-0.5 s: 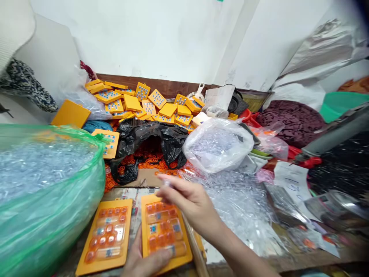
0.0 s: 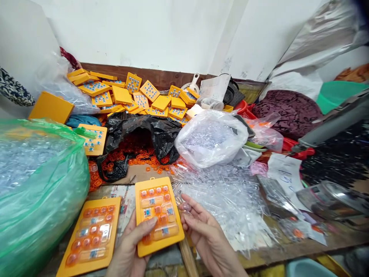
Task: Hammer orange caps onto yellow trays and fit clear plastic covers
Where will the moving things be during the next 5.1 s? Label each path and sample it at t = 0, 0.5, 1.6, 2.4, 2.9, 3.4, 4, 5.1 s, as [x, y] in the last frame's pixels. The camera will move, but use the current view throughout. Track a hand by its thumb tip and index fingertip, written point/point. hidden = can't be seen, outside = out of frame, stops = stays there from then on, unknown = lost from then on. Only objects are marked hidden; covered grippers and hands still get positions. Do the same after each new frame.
yellow tray with orange caps: [158, 215] [158, 214] [157, 218] [160, 239] [91, 241] [126, 227] [166, 209] [112, 236]
yellow tray with orange caps: [91, 235] [91, 235] [91, 235] [91, 235] hidden hidden [105, 240] hidden
small clear plastic cover: [184, 206] [154, 212] hidden hidden hidden hidden hidden hidden
left hand: [161, 217]/[150, 199] [141, 208]/[151, 198] unknown
right hand: [185, 212]/[183, 195] [163, 219]/[160, 210] [170, 202]/[179, 186] [167, 215]/[176, 194] outside/[123, 211] [249, 222]/[272, 201] [176, 205]/[182, 189] [131, 221]/[140, 200]

